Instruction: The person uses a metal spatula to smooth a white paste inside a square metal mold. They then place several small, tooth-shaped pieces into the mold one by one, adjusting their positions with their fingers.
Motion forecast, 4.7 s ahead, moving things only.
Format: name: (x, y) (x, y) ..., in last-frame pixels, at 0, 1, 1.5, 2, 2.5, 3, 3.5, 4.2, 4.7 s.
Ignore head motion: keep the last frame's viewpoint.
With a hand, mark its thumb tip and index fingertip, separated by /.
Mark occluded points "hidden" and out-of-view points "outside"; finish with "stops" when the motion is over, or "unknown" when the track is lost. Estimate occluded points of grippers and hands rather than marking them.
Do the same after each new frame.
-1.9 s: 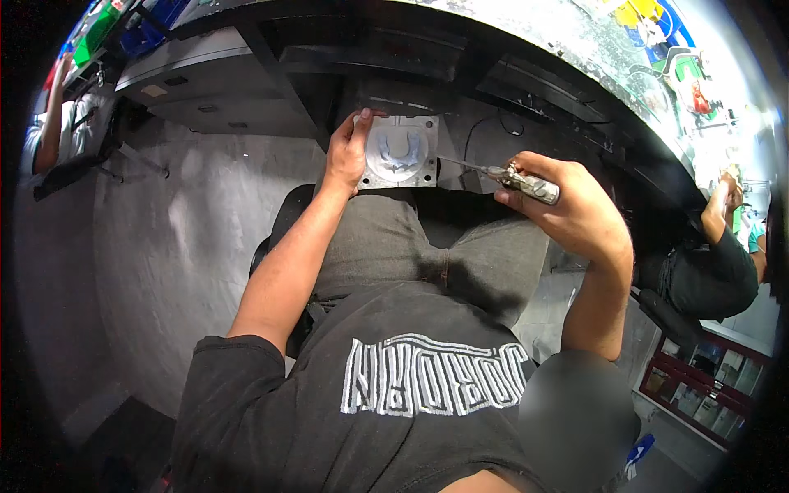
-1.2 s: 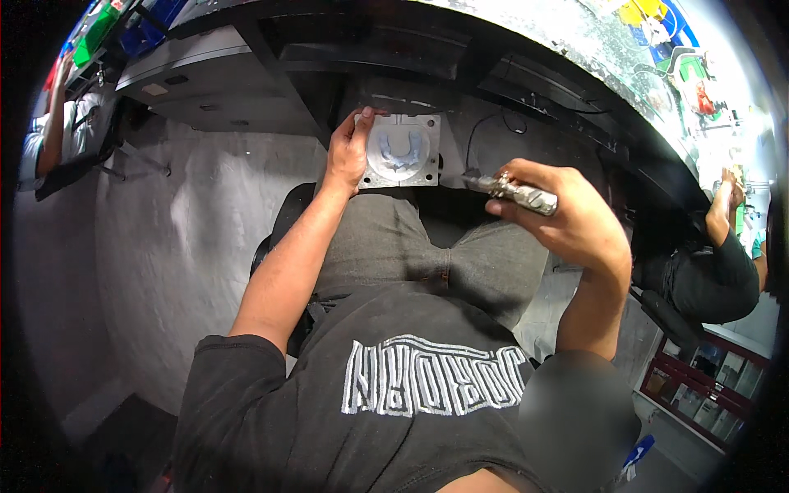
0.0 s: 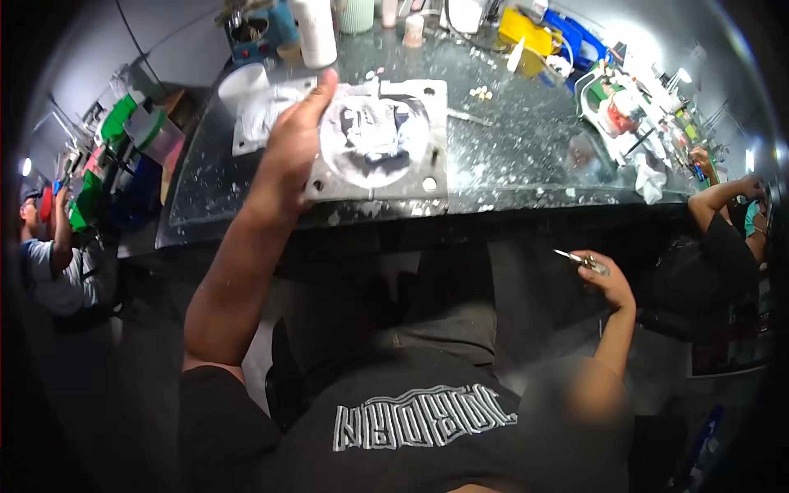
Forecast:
square metal mold half with U-shaped dental impression: (376, 139) (397, 78) (408, 78) stops
square metal mold half with grooved white plaster: (265, 117) (265, 117) (265, 117) (289, 128) (329, 178) (332, 175) (334, 175) (334, 174) (328, 172)
metal air blow gun: (588, 263) (558, 236) (545, 254) hidden hidden hidden hidden hidden hidden
thin metal scalpel-like spatula: (470, 118) (470, 118) (470, 118) (470, 118) (470, 118) (470, 118) (458, 102) (434, 97) (459, 127)
left hand: (327, 74)/(365, 95) (372, 42)/(358, 66) (330, 76)/(321, 31) (283, 169)/(286, 89) (335, 246)/(300, 120) (326, 251)/(303, 133) (331, 260)/(307, 135) (332, 240)/(319, 137) (335, 235)/(318, 136)
right hand: (578, 274)/(574, 261) (553, 231)/(554, 229) (535, 254)/(552, 240) (487, 133)/(491, 128) (469, 130)/(480, 128) (446, 104)/(451, 95) (461, 102)/(469, 98) (441, 101)/(453, 90) (455, 122)/(474, 132)

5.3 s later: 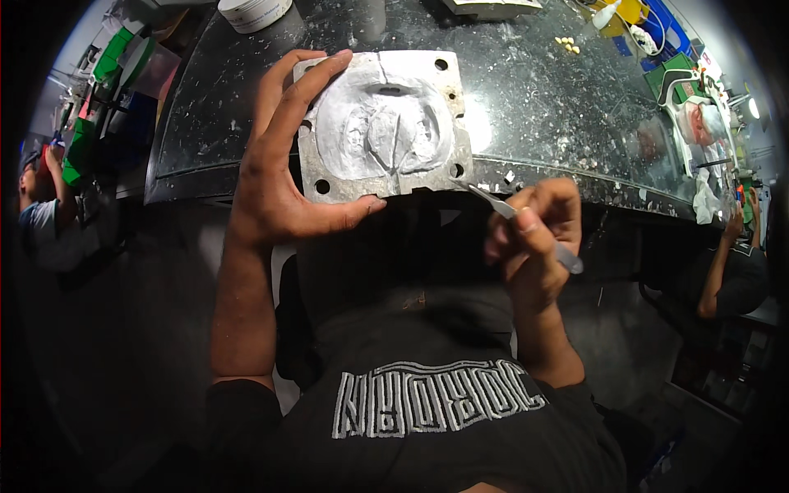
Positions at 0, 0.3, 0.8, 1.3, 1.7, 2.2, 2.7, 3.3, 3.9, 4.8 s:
thin metal scalpel-like spatula: (523, 226) (487, 237) (486, 248) (495, 243) (500, 235) (448, 261) (443, 263) (451, 250) (475, 255) (526, 242)
left hand: (365, 203)/(351, 60) (379, 196)/(342, 63) (371, 197)/(337, 62) (373, 197)/(344, 62) (372, 196)/(344, 64) (365, 192)/(328, 64) (384, 190)/(326, 71) (388, 186)/(337, 67) (383, 189)/(336, 74) (371, 207)/(330, 68)
right hand: (522, 214)/(528, 192) (456, 225)/(466, 196) (460, 214)/(460, 200) (463, 213)/(465, 200) (466, 203)/(466, 193) (420, 241)/(423, 222) (417, 237)/(423, 219) (426, 229)/(432, 204) (437, 232)/(455, 208) (496, 209)/(505, 186)

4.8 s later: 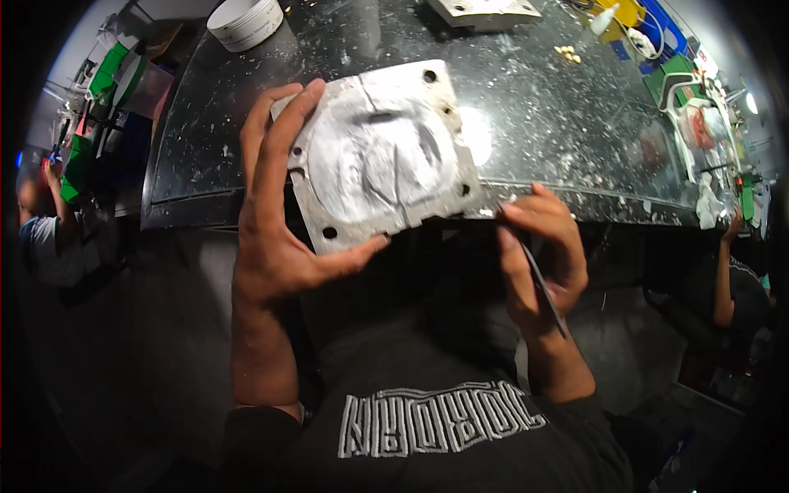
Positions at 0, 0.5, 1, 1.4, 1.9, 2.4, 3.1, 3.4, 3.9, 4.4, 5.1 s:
square metal mold half with grooved white plaster: (377, 154) (380, 156) (355, 146) (384, 142) (408, 133) (399, 160) (394, 165) (401, 164) (401, 169) (400, 170) (408, 167)
thin metal scalpel-like spatula: (530, 264) (498, 274) (512, 154) (510, 217) (507, 262) (491, 255) (482, 234) (436, 231) (523, 176) (534, 154) (507, 161)
left hand: (371, 237)/(324, 95) (346, 250)/(292, 73) (324, 196)/(263, 96) (366, 232)/(289, 66) (308, 81)/(372, 27) (259, 92)/(374, 50) (243, 101)/(367, 59) (244, 98)/(368, 61) (257, 86)/(381, 58) (251, 88)/(376, 59) (259, 82)/(378, 62)
right hand: (500, 235)/(509, 212) (453, 253)/(457, 229) (455, 148)/(453, 115) (466, 199)/(470, 172) (465, 261)/(469, 234) (433, 191)/(420, 167) (436, 188)/(423, 172) (428, 194)/(408, 174) (449, 166)/(441, 147) (460, 158)/(451, 136) (476, 179)/(479, 160)

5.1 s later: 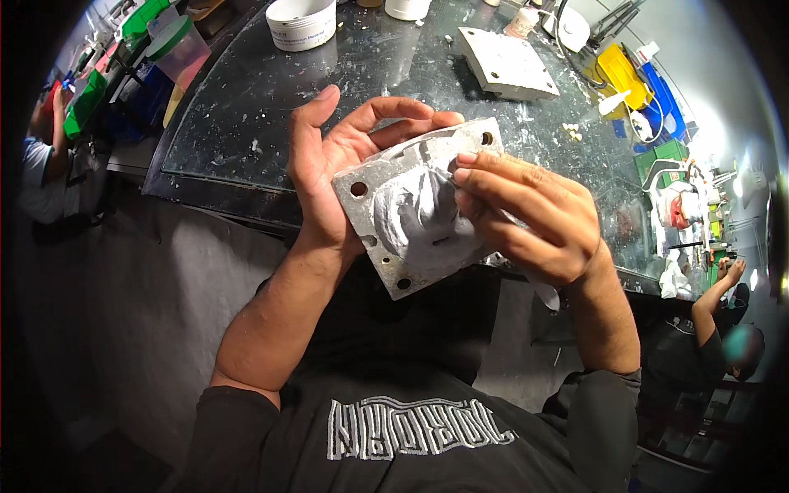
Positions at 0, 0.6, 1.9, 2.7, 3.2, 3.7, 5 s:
square metal mold half with grooved white plaster: (425, 207) (429, 206) (428, 193) (428, 193) (429, 192) (436, 198) (432, 198)
thin metal scalpel-like spatula: (507, 218) (520, 254) (441, 316) (436, 317) (445, 299) (562, 272) (481, 318)
left hand: (314, 92)/(423, 109) (318, 92)/(422, 109) (267, 200)/(354, 159) (272, 186)/(355, 164) (280, 185)/(360, 163) (284, 170)/(361, 151) (274, 156)/(347, 141)
right hand: (478, 228)/(485, 214) (477, 227)/(485, 213) (398, 260)/(414, 242) (422, 259)/(417, 234) (424, 253)/(429, 229) (530, 233)/(550, 221) (432, 293)/(442, 275)

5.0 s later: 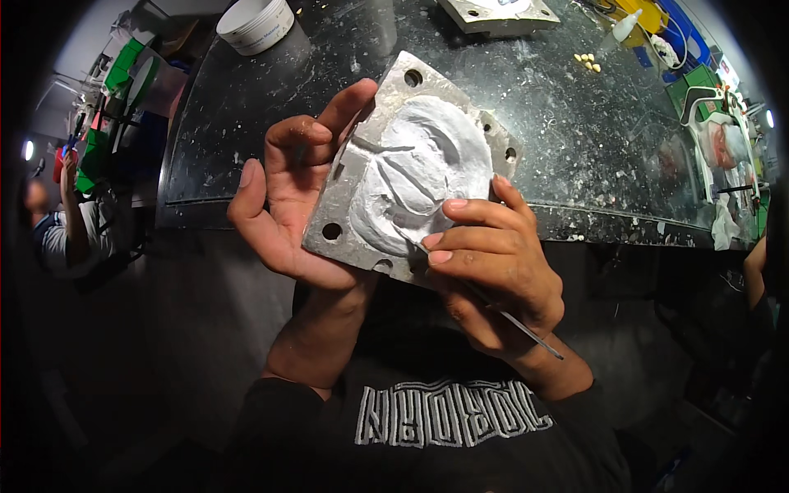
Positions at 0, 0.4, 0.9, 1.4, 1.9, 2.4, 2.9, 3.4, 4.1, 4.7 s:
thin metal scalpel-like spatula: (493, 307) (512, 304) (522, 244) (522, 230) (526, 228) (530, 217) (529, 216) (527, 216) (531, 252) (546, 242)
left hand: (236, 172)/(291, 138) (235, 173)/(291, 137) (226, 185)/(283, 144) (221, 199)/(280, 149) (218, 206)/(283, 155) (217, 207)/(279, 156) (220, 207)/(283, 154) (219, 203)/(284, 150) (220, 198)/(282, 150) (218, 194)/(284, 149)
right hand: (436, 281)/(436, 263) (438, 277)/(437, 256) (456, 255)/(453, 234) (453, 246)/(454, 233) (444, 246)/(452, 237) (439, 241)/(454, 238) (439, 243)/(450, 238) (443, 242)/(452, 233) (456, 260)/(454, 243) (497, 250)/(493, 229)

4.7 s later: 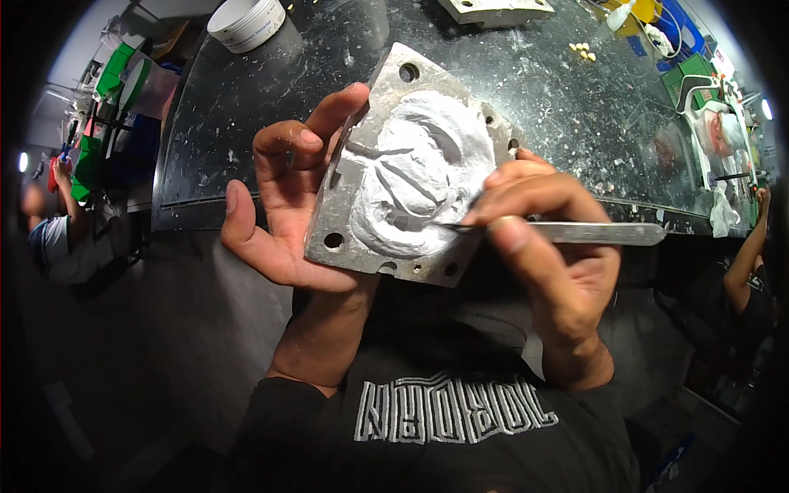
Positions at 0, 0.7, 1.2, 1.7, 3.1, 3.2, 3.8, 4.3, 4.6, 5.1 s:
square metal mold half with grooved white plaster: (413, 168) (411, 167) (403, 157) (399, 139) (405, 145) (407, 146) (410, 147) stops
thin metal scalpel-like spatula: (549, 232) (619, 265) (528, 285) (516, 290) (508, 282) (514, 283) (535, 271) (531, 299) (495, 350) (550, 282)
left hand: (215, 193)/(281, 145) (219, 183)/(289, 144) (245, 114)/(308, 96) (270, 62)/(326, 64) (391, 230)/(370, 97) (390, 230)/(372, 98) unknown
right hand: (500, 241)/(495, 220) (651, 269)/(567, 232) (488, 257)/(500, 239) (480, 258)/(491, 240) (468, 262)/(468, 236) (475, 262)/(468, 238) (493, 260)/(474, 235) (474, 254)/(475, 240) (472, 251)/(464, 229) (490, 234)/(492, 214)

